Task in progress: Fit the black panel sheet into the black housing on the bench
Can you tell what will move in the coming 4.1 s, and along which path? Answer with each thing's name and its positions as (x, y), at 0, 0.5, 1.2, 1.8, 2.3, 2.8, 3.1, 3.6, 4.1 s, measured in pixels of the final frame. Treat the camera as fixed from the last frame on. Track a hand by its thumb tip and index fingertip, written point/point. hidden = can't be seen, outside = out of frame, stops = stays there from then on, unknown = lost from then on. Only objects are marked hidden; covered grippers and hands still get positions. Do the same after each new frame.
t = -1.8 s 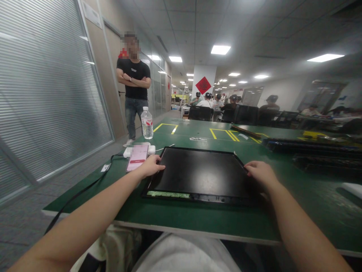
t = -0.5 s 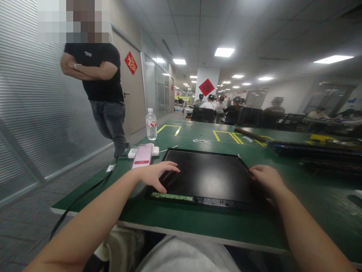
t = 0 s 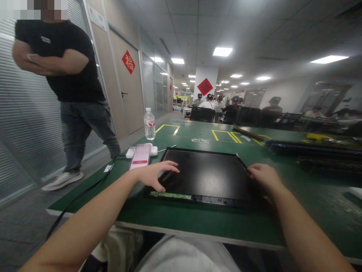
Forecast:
left hand: (162, 192)/(179, 173) (162, 190)/(178, 173) (169, 168)/(169, 164) (158, 168)/(167, 163) (156, 169)/(168, 161) (158, 169)/(167, 163) (159, 168)/(168, 161) (159, 169)/(169, 161) (164, 163)/(166, 150)
right hand: (252, 171)/(248, 171) (251, 171)/(248, 171) (251, 170)/(248, 171) (254, 175)/(249, 170) (251, 179)/(245, 174) stops

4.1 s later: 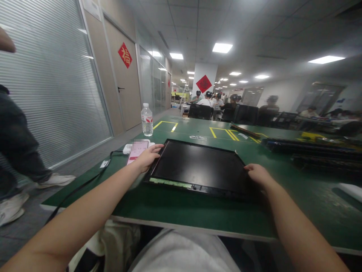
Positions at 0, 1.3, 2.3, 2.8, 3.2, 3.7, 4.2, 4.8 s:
black panel sheet: (201, 163) (202, 164) (205, 151) (222, 151) (240, 154) (265, 159) (258, 155) (258, 156)
left hand: (162, 159)/(164, 147) (167, 156)/(166, 155) (164, 145)/(164, 140) (168, 150)/(170, 148) (171, 165)/(173, 159) (170, 168)/(172, 161) stops

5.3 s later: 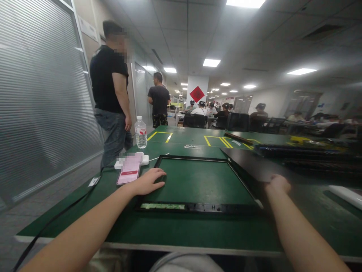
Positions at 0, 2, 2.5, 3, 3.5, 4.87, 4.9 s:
black panel sheet: (255, 164) (218, 155) (202, 162) (199, 162) (199, 166) (196, 171) (196, 171)
left hand: (165, 183)/(167, 177) (154, 154)/(162, 157) (152, 159)/(158, 157) (154, 160)/(157, 153) (157, 166)/(156, 159) (159, 170)/(155, 163) (160, 170)/(155, 163)
right hand: (268, 176)/(277, 175) (262, 162)/(262, 160) (244, 166)/(241, 161) (240, 170)/(233, 163) (241, 169)/(238, 167) stops

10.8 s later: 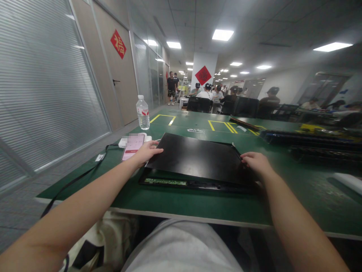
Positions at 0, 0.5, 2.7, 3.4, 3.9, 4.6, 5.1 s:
left hand: (165, 151)/(161, 144) (165, 150)/(161, 144) (155, 155)/(162, 157) (155, 155)/(162, 155) (154, 155)/(162, 156) (164, 155)/(164, 148) (162, 177)/(171, 158)

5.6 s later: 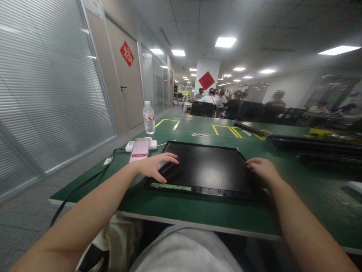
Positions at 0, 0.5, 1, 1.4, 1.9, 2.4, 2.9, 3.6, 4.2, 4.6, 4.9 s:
left hand: (165, 183)/(178, 165) (165, 181)/(179, 167) (170, 169)/(175, 161) (159, 159)/(165, 156) (161, 158)/(165, 160) (159, 162)/(166, 157) (158, 161)/(166, 157) (159, 161)/(166, 158) (159, 161)/(170, 151) (162, 158)/(168, 147) (164, 153)/(165, 145)

